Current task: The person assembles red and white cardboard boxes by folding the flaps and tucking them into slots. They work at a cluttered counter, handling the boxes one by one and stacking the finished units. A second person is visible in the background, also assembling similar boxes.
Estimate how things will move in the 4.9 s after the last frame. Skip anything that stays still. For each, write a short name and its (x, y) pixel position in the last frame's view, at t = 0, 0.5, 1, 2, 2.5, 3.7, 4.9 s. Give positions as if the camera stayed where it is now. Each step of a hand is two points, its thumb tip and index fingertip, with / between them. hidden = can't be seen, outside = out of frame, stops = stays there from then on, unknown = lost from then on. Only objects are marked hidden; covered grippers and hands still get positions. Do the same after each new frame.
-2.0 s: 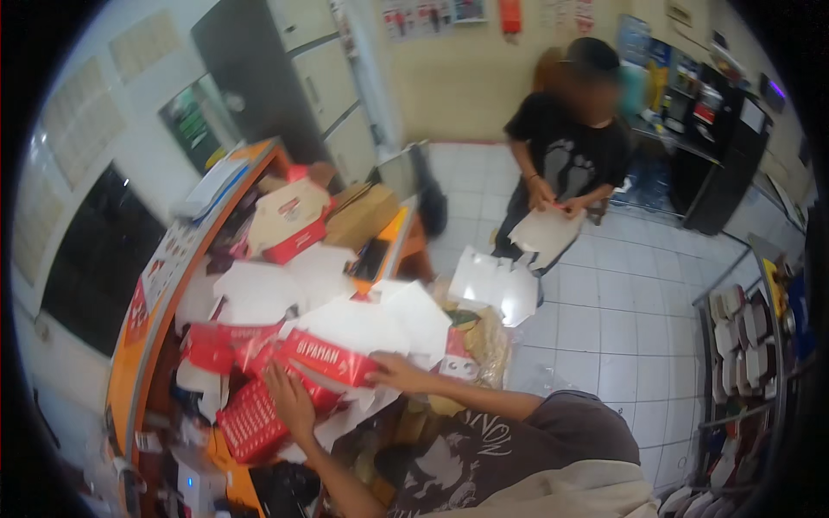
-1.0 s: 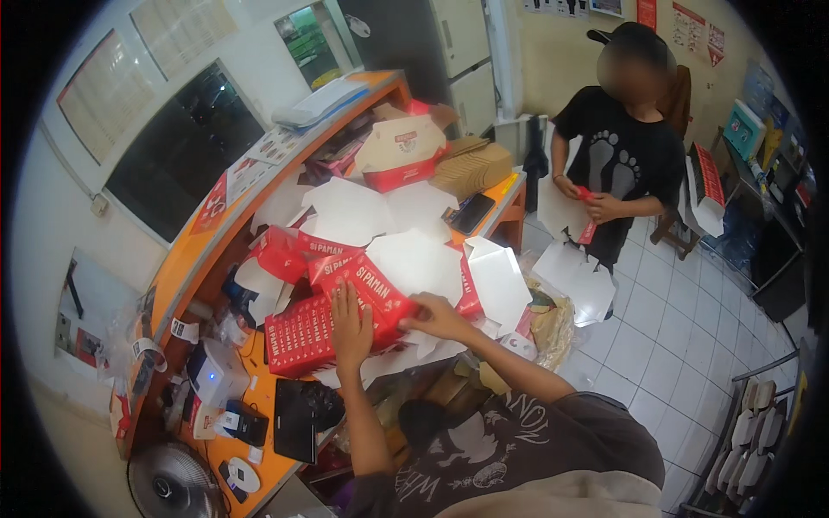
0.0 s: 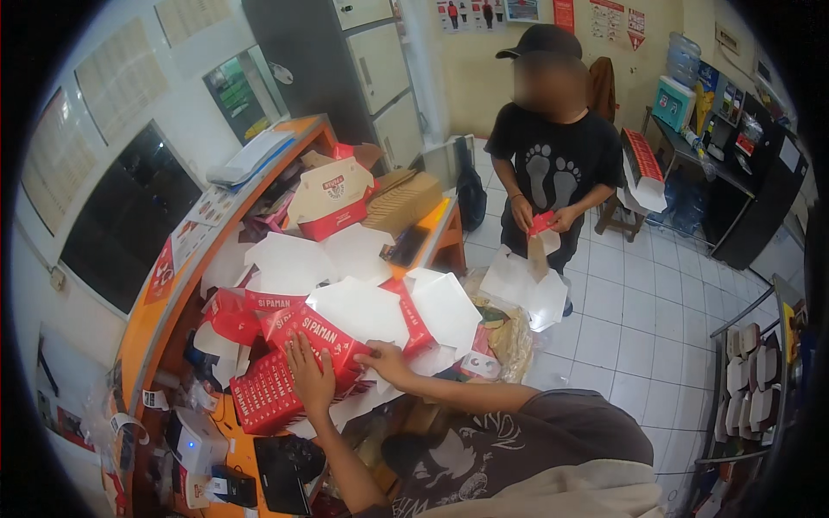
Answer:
red and white cardboard box: (339, 324) (339, 321) (326, 327) (321, 333) (330, 347) stops
red and white cardboard box: (543, 241) (543, 241) (543, 241) (543, 241) (543, 241) (273, 238) (360, 288)
right hand: (354, 356)/(358, 358) (369, 362)/(364, 354) (363, 360)/(358, 355) (367, 366)/(369, 361) (372, 364)/(361, 362) (298, 278)/(291, 269) (372, 349)/(370, 339)

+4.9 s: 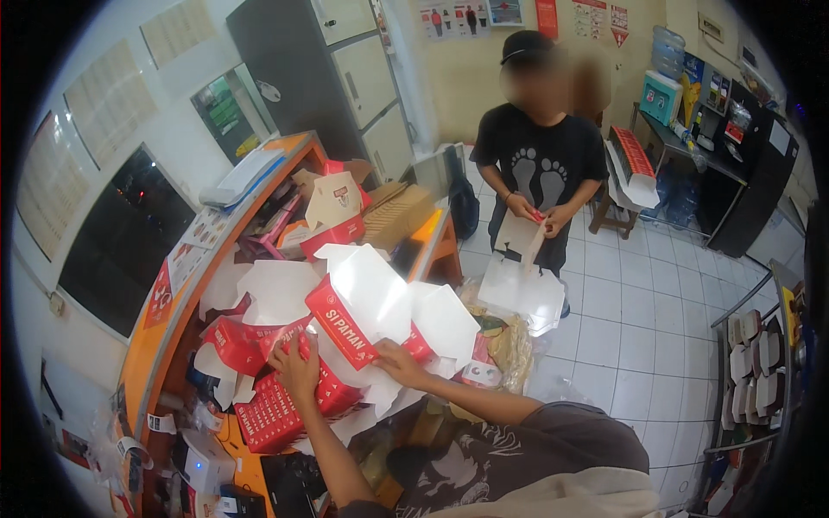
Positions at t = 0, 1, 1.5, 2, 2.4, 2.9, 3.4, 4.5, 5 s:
red and white cardboard box: (358, 306) (364, 291) (373, 311) (378, 314) (377, 316) (380, 317) (377, 321) (325, 283) (329, 282)
left hand: (312, 339)/(293, 335) (313, 351)/(294, 337) (313, 351)/(299, 339) (318, 348)/(305, 336) (318, 351)/(303, 335) (320, 351)/(298, 342) (330, 352)/(305, 340) (307, 355)/(295, 340) (313, 355)/(297, 341)
right hand: (372, 365)/(370, 355) (386, 352)/(377, 337) (384, 370)/(377, 358) (386, 372)/(382, 364) (384, 374)/(381, 366) (386, 373)/(383, 365) (395, 370)/(389, 361) (300, 328)/(304, 310) (303, 331)/(306, 312)

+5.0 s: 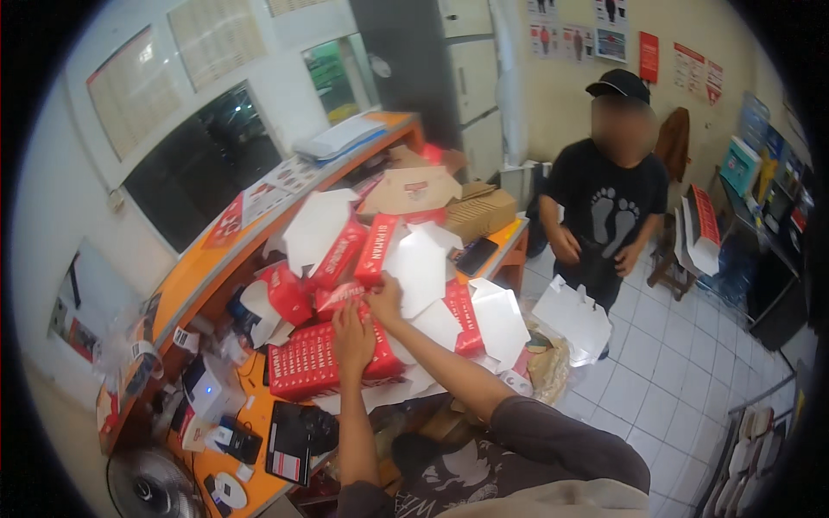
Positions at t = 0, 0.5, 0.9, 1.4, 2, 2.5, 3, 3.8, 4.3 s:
red and white cardboard box: (402, 256) (406, 254) (409, 255) (414, 255) (421, 257) (423, 257) (439, 256) (419, 305) (402, 306)
right hand: (363, 295)/(371, 278) (370, 296)/(381, 274) (373, 296)/(383, 275) (378, 289)/(389, 271) (377, 294)/(388, 275) (382, 295)/(390, 275) (408, 277)/(411, 275) (435, 340)/(440, 338) (415, 347)/(420, 338)

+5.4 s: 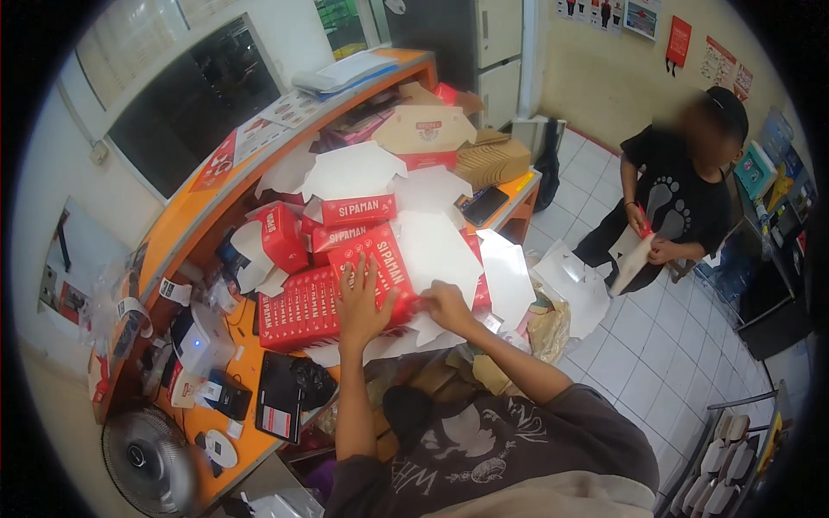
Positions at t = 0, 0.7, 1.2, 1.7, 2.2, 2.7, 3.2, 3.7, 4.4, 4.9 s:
red and white cardboard box: (355, 189) (355, 189) (354, 186) (430, 145) (460, 222) (459, 216) (453, 151) (403, 188) stops
right hand: (422, 309)/(417, 302) (411, 233)/(408, 223) (399, 210)/(393, 191) (441, 209)/(443, 200) (442, 276)/(442, 270) (435, 276)/(427, 259) (433, 212)/(422, 182) (420, 310)/(417, 302) (390, 235)/(396, 222) (393, 246)/(391, 237)

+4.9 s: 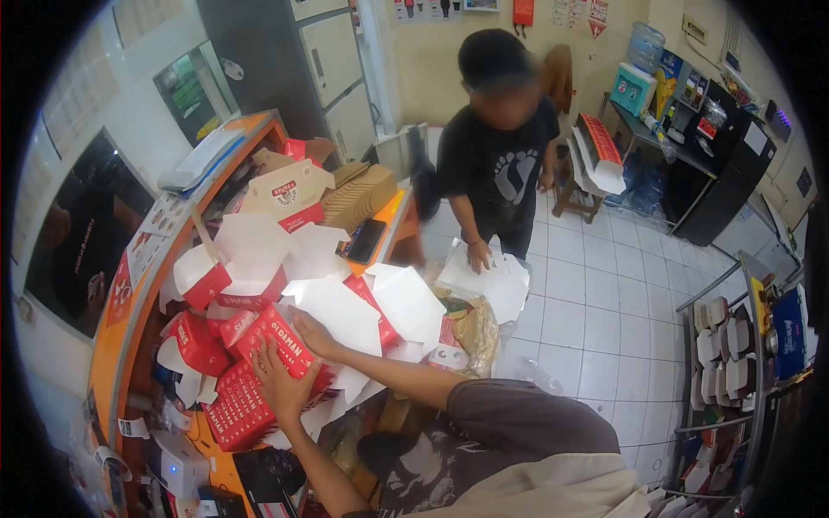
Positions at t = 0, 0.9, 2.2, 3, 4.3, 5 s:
red and white cardboard box: (203, 269) (203, 269) (203, 269) (245, 256) (233, 277) (214, 286)
left hand: (317, 364)/(269, 338) (317, 364)/(269, 340) (316, 365)/(270, 342) (321, 366)/(272, 342) (334, 348)/(278, 327) (204, 418)/(199, 406)
right hand: (293, 316)/(290, 307) (290, 328)/(287, 310) (285, 305)/(282, 289) (268, 294)/(285, 257) (285, 265)/(289, 265) (288, 274)/(293, 274)

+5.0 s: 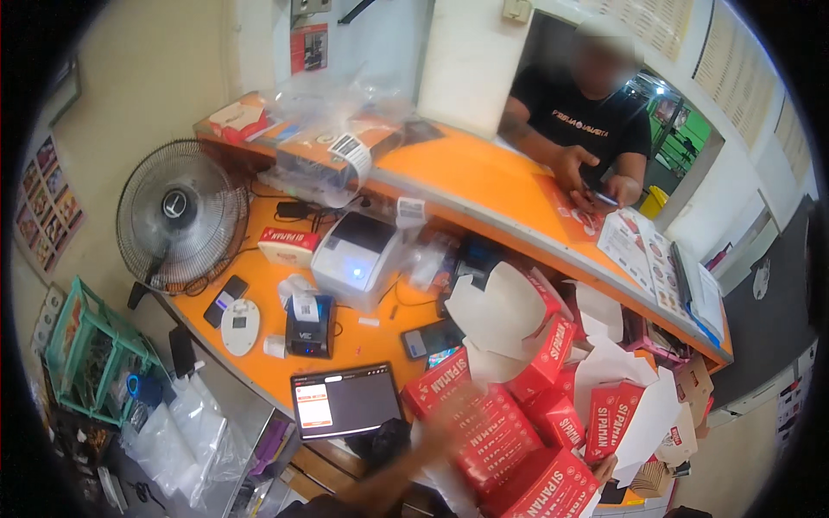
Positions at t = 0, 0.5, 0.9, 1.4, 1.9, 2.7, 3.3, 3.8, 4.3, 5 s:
red and white cardboard box: (624, 412) (621, 414) (621, 417) (617, 416) (617, 417) (635, 412) (641, 511) outside outside (645, 478)
orange food box in clear plastic bag: (326, 132) (326, 132) (346, 133) (512, 166) (516, 180) hidden hidden hidden hidden hidden
left hand: (479, 421)/(481, 385) (316, 175)/(320, 182) (330, 162)/(323, 157) (534, 184)/(494, 190) (552, 193)/(510, 215) outside/(583, 495) (544, 514)/(578, 480) (529, 513)/(571, 480) outside/(566, 484) (517, 515)/(560, 478)
right hand: (605, 449)/(600, 447) (604, 454)/(598, 453) (603, 456)/(597, 455) (601, 456)/(593, 454) (602, 453)/(593, 451) (610, 431)/(618, 422) outside outside outside (595, 502)/(616, 494)

